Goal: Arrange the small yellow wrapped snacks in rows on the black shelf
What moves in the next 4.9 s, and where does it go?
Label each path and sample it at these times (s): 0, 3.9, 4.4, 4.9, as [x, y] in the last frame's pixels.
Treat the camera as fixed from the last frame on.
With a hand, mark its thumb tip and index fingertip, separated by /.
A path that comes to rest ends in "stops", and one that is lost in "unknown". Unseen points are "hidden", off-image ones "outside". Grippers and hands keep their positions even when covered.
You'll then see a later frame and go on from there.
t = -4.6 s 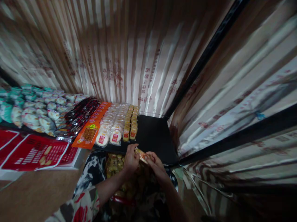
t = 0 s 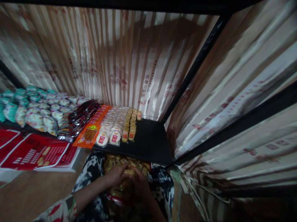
small yellow wrapped snack: [129, 173] [139, 117] stops
right hand: [132, 176]/[130, 169] [147, 127]/[148, 125] [138, 178]/[135, 176] [138, 170]/[136, 168]

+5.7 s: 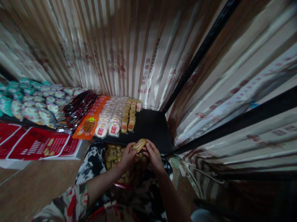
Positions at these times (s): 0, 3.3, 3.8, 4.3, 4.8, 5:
small yellow wrapped snack: [139, 146] [139, 110] stops
left hand: [137, 149]/[136, 144] [151, 150]/[151, 141] unknown
right hand: [147, 144]/[146, 140] [147, 143]/[145, 137] [138, 163]/[134, 161] [137, 163]/[134, 161] [135, 158]/[133, 159] [137, 155]/[136, 157]

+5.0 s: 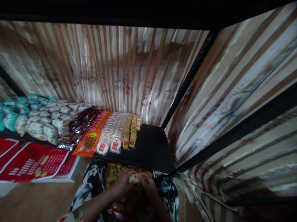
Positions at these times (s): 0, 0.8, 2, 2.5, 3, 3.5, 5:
small yellow wrapped snack: [135, 179] [142, 160] [146, 139] [141, 129] [138, 128] stops
left hand: [132, 181]/[137, 175] [139, 166]/[142, 158] [150, 147]/[148, 140] [145, 136]/[143, 132] [142, 134]/[140, 130] [143, 136]/[142, 132] [140, 171]/[141, 165]
right hand: [139, 173]/[137, 176] [147, 154]/[146, 155] [147, 140]/[147, 139] [141, 130]/[141, 129] unknown

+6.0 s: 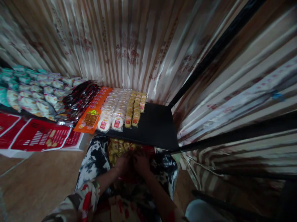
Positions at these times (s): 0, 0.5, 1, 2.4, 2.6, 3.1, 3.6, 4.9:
small yellow wrapped snack: hidden hidden [135, 150] [143, 111] stops
left hand: [131, 163]/[134, 155] [128, 169]/[133, 160] [130, 159]/[128, 150] [149, 118]/[147, 114] [148, 116]/[146, 113] [148, 116]/[146, 112] [146, 142]/[149, 136] [134, 148]/[141, 139]
right hand: [135, 158]/[134, 156] [133, 152]/[132, 147] [140, 151]/[140, 146] [145, 114]/[145, 111] [144, 113]/[145, 109] [145, 114]/[144, 110] [148, 138]/[144, 133] [140, 150]/[139, 145]

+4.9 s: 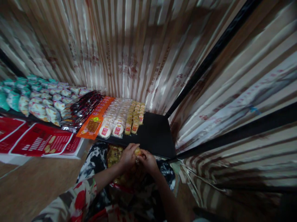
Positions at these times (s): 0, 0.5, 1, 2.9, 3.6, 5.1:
small yellow wrapped snack: [138, 152] [146, 131] [142, 122] stops
small yellow wrapped snack: hidden hidden hidden [139, 162] [143, 140] [141, 126]
left hand: [133, 154]/[140, 145] [144, 139]/[145, 133] [145, 131]/[142, 126] [136, 164]/[139, 160] [137, 149]/[141, 140] [141, 146]/[144, 138]
right hand: [139, 156]/[137, 151] [146, 131]/[147, 132] [142, 124]/[143, 123] [141, 165]/[137, 159] [144, 141]/[143, 139] [145, 135]/[145, 131]

